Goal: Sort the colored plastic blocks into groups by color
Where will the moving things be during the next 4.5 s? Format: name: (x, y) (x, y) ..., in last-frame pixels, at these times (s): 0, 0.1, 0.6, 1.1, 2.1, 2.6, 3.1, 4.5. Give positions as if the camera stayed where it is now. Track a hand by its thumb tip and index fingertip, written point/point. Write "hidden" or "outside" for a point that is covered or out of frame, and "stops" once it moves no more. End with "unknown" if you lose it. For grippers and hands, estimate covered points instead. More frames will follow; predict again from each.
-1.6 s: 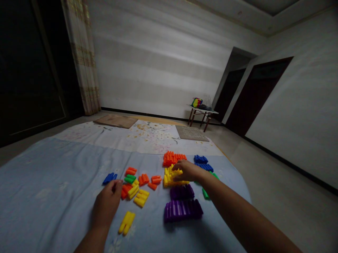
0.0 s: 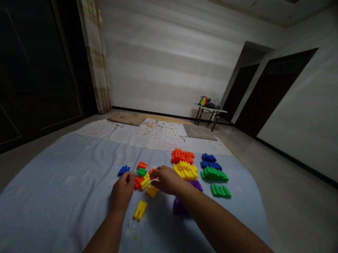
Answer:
yellow plastic block: (145, 183) (145, 183) (149, 180) (188, 159) (190, 164) (190, 165) (190, 165) hidden
yellow three-prong block: (152, 190) (152, 190) (152, 190) (152, 190) (152, 190) (152, 190) (152, 189) (183, 163)
right hand: (155, 184)/(152, 179) (147, 185)/(147, 178) (145, 187)/(147, 178) (190, 164)/(187, 154) (194, 168)/(189, 160) (194, 164)/(190, 158) (153, 197)/(153, 183) (182, 162)/(188, 161)

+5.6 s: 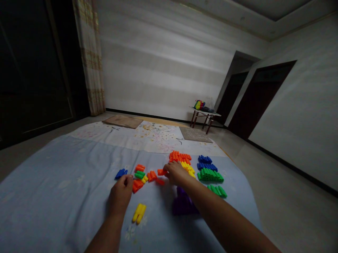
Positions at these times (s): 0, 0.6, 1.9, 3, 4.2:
orange plastic block: (162, 172) (150, 194) (188, 153) (181, 156) hidden
right hand: (165, 175)/(164, 172) (150, 190)/(152, 183) (190, 157)/(186, 149) (185, 161)/(179, 154) (198, 174)/(194, 172)

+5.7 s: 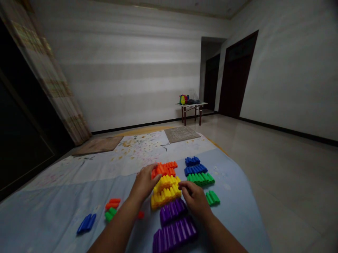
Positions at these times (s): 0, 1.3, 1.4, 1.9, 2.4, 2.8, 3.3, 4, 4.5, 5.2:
orange two-prong block: (113, 204) (113, 204) (113, 204) (113, 204) (114, 204) (129, 191) (126, 201) (155, 170) (164, 167) (156, 169)
left hand: (159, 175)/(158, 166) (152, 168)/(151, 163) (133, 174)/(133, 171) (114, 207)/(113, 204) (115, 206)/(111, 208) (124, 193)/(123, 200) (123, 204)/(127, 191) (158, 175)/(157, 165) (166, 171)/(166, 164) (148, 167)/(147, 164)

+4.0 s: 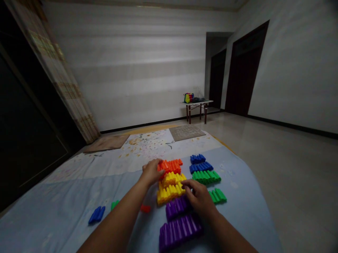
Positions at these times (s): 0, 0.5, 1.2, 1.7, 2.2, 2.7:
orange two-prong block: (161, 167) (169, 163) (162, 166) stops
left hand: (163, 171)/(162, 162) (171, 168)/(171, 161) (153, 164)/(153, 161) (123, 196)/(124, 193) (150, 212)/(150, 210) (145, 214)/(146, 214)

